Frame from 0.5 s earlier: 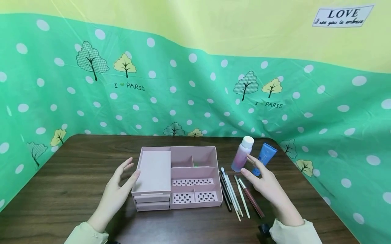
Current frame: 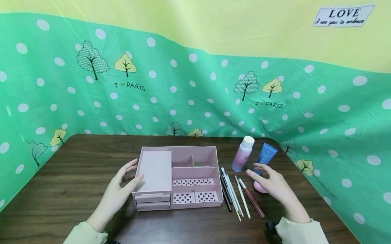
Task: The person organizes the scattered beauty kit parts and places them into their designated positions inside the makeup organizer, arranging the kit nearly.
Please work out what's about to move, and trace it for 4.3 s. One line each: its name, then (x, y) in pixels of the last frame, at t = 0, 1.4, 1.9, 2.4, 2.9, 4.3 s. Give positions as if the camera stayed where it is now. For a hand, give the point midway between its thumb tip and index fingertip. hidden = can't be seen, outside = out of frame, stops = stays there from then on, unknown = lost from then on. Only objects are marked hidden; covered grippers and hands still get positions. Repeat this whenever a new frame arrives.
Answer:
pink makeup sponge: (259, 186) (261, 185) (260, 182) (260, 179) (257, 174) (249, 162)
right hand: (258, 168) (266, 187) (266, 184) (264, 179) (261, 173) (257, 160)

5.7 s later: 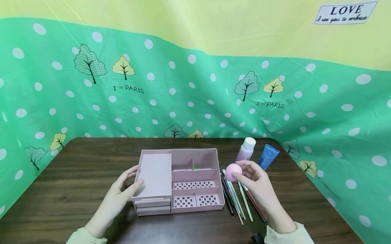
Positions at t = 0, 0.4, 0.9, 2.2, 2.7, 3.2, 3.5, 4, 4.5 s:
pink makeup sponge: (233, 172) (228, 174) (219, 181) (193, 192) (189, 194) (186, 197) (185, 199) stops
right hand: (242, 170) (236, 172) (226, 178) (199, 191) (195, 192) (193, 196) (191, 198) (192, 201) (200, 197)

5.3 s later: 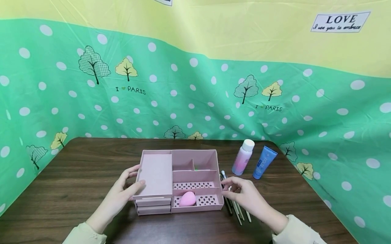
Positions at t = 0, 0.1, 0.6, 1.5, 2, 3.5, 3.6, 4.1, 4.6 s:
red lip gloss with silver cap: (252, 201) (252, 201) (252, 201) (253, 201) (253, 202) (233, 180) (232, 179) (222, 174) (213, 172)
right hand: (227, 189) (233, 187) (251, 186) (254, 197) (255, 200) (236, 182) (234, 181) (224, 176) (215, 175)

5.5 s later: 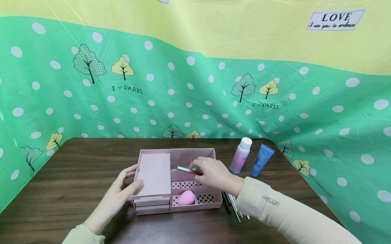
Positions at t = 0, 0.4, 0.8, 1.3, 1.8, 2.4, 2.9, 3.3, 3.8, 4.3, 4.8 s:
red lip gloss with silver cap: (197, 173) (196, 175) (195, 179) (194, 180) (191, 187) hidden hidden hidden hidden hidden hidden
right hand: (199, 175) (199, 178) (197, 181) (197, 182) (197, 182) (203, 181) (209, 180) (216, 178) (223, 173) (227, 171) (233, 169)

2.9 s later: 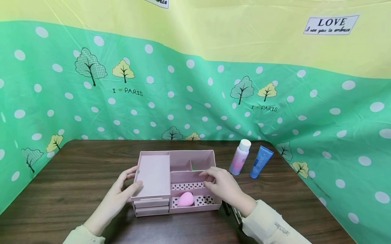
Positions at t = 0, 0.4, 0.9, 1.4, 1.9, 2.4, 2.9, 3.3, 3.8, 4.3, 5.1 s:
right hand: (209, 181) (215, 180) (222, 174) (226, 172) (232, 170) (238, 170) (242, 168) (247, 164) (250, 162) (253, 160) (248, 151)

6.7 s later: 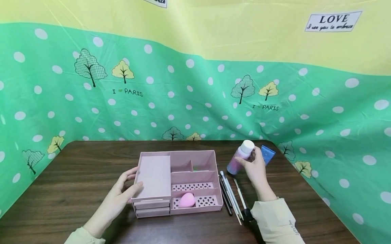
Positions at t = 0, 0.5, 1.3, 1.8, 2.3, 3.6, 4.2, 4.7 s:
pink and blue bottle with white cap: (240, 158) (239, 156) (239, 155) (237, 156) (236, 154) (231, 153) (225, 156) (222, 158)
right hand: (249, 153) (248, 151) (249, 150) (247, 151) (246, 148) (241, 149) (235, 152) (232, 153)

